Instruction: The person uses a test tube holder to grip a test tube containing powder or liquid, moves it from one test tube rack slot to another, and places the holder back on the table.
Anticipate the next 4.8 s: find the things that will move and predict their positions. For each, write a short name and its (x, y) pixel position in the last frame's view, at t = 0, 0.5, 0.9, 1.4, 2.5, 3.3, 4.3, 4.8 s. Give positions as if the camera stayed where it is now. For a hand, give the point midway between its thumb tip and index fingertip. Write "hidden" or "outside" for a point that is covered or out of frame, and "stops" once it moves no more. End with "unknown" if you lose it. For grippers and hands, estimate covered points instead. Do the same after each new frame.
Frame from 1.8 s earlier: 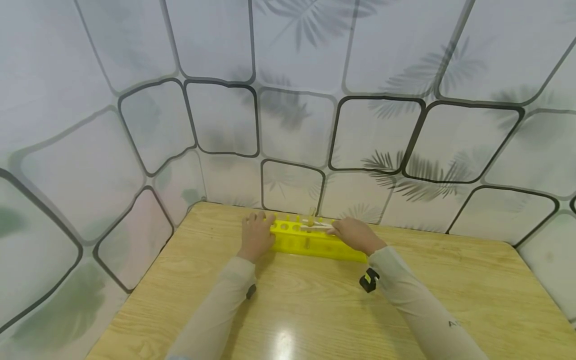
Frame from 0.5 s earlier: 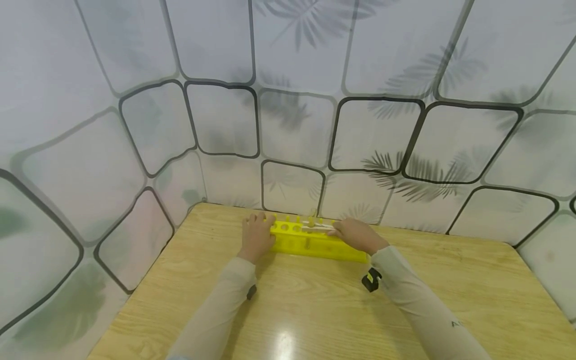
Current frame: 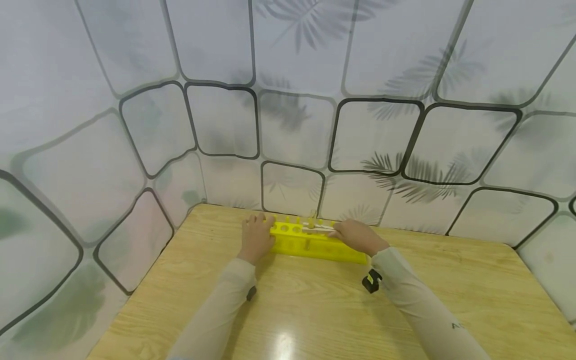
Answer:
wooden test tube holder clamp: (320, 229) (319, 228) (318, 228) (319, 227) (319, 224) (321, 221) (323, 216) (325, 214)
glass test tube with yellowish contents: (310, 230) (310, 230) (309, 229) (310, 228) (311, 224) (313, 221) (314, 216) (314, 214)
right hand: (333, 239) (332, 239) (331, 239) (332, 236) (334, 233) (335, 231) (338, 228) (339, 225)

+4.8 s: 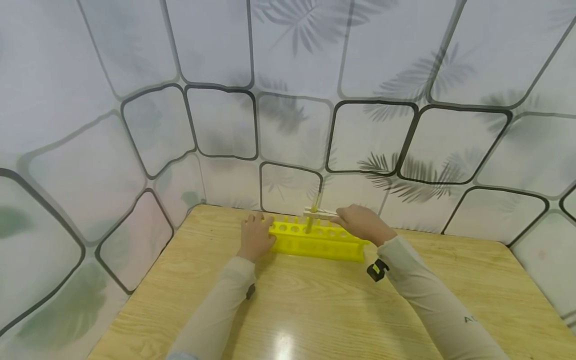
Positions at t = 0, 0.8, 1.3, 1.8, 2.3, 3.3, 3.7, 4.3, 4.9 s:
wooden test tube holder clamp: (322, 213) (322, 209) (323, 208) (323, 208) (324, 208) (332, 203) (339, 204) (347, 205) (353, 206)
glass test tube with yellowish contents: (312, 213) (313, 210) (313, 209) (314, 208) (315, 208) (322, 203) (330, 203) (338, 205) (344, 205)
right hand: (337, 224) (337, 220) (338, 219) (339, 219) (339, 219) (348, 215) (355, 215) (363, 217) (369, 219)

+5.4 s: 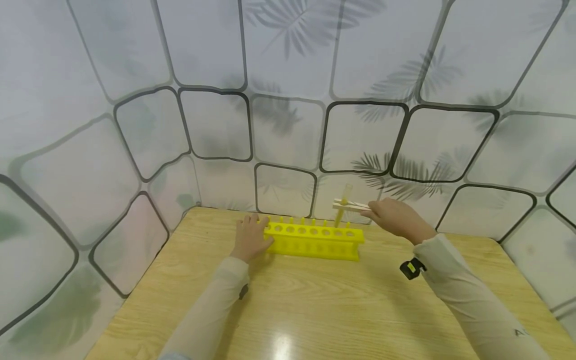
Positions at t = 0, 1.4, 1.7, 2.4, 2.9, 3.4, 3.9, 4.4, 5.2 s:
wooden test tube holder clamp: (352, 207) (365, 209) (366, 211) (366, 213) (365, 215) (364, 218) (363, 220) (362, 223) (361, 227)
glass test tube with yellowish contents: (343, 206) (355, 208) (356, 212) (357, 214) (356, 216) (355, 219) (354, 221) (353, 225) (352, 228)
right hand: (368, 219) (381, 221) (383, 224) (383, 226) (381, 229) (380, 231) (377, 233) (377, 236) (376, 239)

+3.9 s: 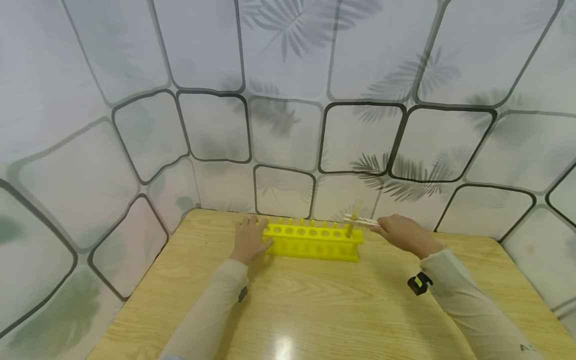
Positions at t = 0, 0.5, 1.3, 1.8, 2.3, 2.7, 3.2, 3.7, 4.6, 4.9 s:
wooden test tube holder clamp: (362, 221) (361, 223) (359, 228) (359, 229) stops

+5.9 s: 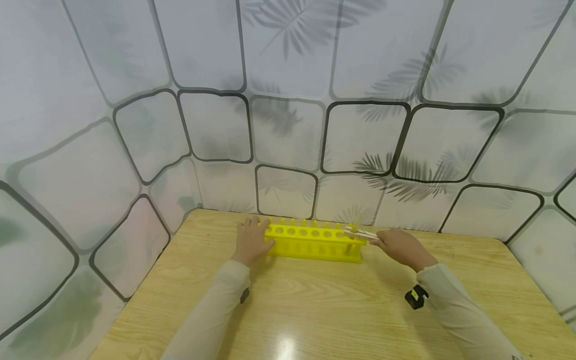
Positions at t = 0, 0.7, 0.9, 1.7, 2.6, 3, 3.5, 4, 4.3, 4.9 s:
wooden test tube holder clamp: (363, 235) (363, 236) (363, 236) (362, 235) (363, 230) (364, 227) (364, 222) (364, 219) stops
right hand: (377, 245) (378, 246) (377, 246) (377, 244) (379, 241) (379, 238) (378, 235) (379, 232) (380, 230) (381, 226)

